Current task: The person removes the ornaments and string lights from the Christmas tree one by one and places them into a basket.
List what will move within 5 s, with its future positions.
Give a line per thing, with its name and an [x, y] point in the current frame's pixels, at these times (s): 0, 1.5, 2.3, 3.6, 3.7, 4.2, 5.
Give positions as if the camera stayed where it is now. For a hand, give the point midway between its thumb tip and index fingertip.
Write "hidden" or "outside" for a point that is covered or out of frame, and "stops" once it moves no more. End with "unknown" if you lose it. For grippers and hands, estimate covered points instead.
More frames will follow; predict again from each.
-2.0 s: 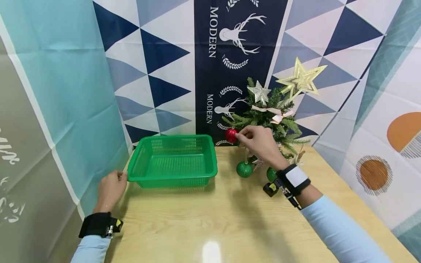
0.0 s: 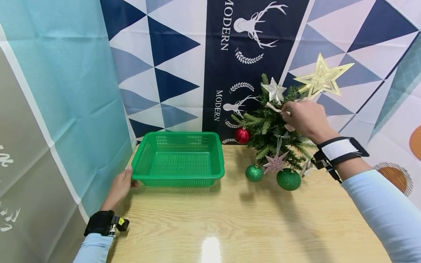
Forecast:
beige ribbon bow: [274, 108] [240, 110] [218, 130] [203, 146] [203, 147] [200, 151] [197, 153]
right hand: [290, 113] [256, 117] [233, 136] [216, 152] [216, 153] [214, 156] [211, 160]

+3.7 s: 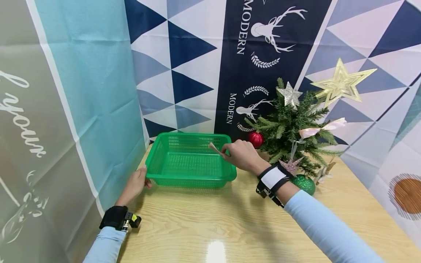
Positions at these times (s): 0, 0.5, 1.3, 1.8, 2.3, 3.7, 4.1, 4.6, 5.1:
beige ribbon bow: [216, 149] [213, 152] [210, 155] [209, 158] [205, 160] [199, 164] [197, 165] [194, 168] [192, 169]
right hand: [229, 155] [227, 158] [224, 162] [222, 165] [219, 168] [210, 171] [209, 171] [205, 172] [203, 172]

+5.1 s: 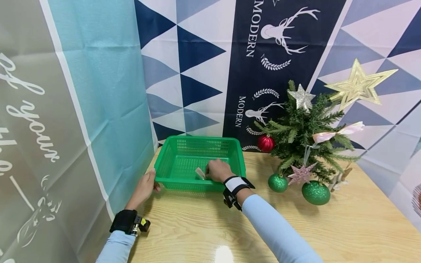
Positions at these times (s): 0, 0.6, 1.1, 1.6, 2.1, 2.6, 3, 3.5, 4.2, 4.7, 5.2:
shiny pink ribbon bow: [337, 133] [337, 133] [337, 133] [331, 135] [330, 132] [325, 129] [300, 130] [275, 137] [248, 150] [235, 157] [227, 163]
right hand: [212, 176] [215, 172] [279, 140] [344, 136] [343, 136] [336, 133] [315, 134] [290, 142] [262, 153] [250, 160] [243, 165]

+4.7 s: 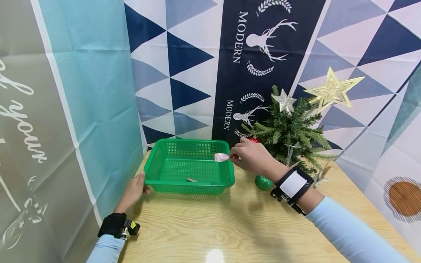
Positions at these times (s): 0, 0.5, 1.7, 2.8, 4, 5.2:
shiny pink ribbon bow: [223, 157] [216, 163] [205, 167] [194, 171] [187, 173] [177, 176]
right hand: [238, 160] [231, 165] [220, 171] [210, 174] [201, 176] [189, 178]

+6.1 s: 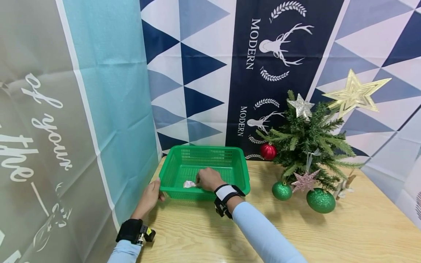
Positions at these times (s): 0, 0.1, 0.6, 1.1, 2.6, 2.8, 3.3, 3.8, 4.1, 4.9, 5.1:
red ball ornament: [268, 152] [268, 152] [268, 152] [268, 152] [269, 147] [269, 146] [263, 145] [261, 150] [253, 155] [246, 163] [244, 164]
right hand: [202, 186] [202, 187] [202, 187] [217, 166] [283, 125] [282, 122] [274, 123] [269, 130] [267, 134] [256, 145] [253, 147]

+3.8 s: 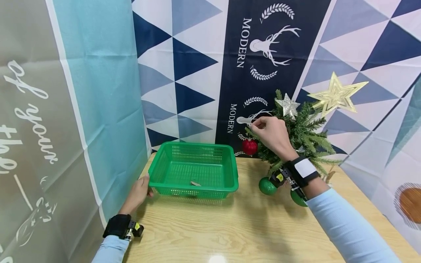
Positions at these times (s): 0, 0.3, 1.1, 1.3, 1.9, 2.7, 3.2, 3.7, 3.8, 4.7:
red ball ornament: [250, 147] [242, 151] [235, 160] [233, 161] [227, 166] [222, 170] [221, 172] [219, 174] [219, 175] [222, 174]
right hand: [258, 127] [256, 131] [245, 142] [243, 143] [236, 149] [230, 155] [228, 156] stops

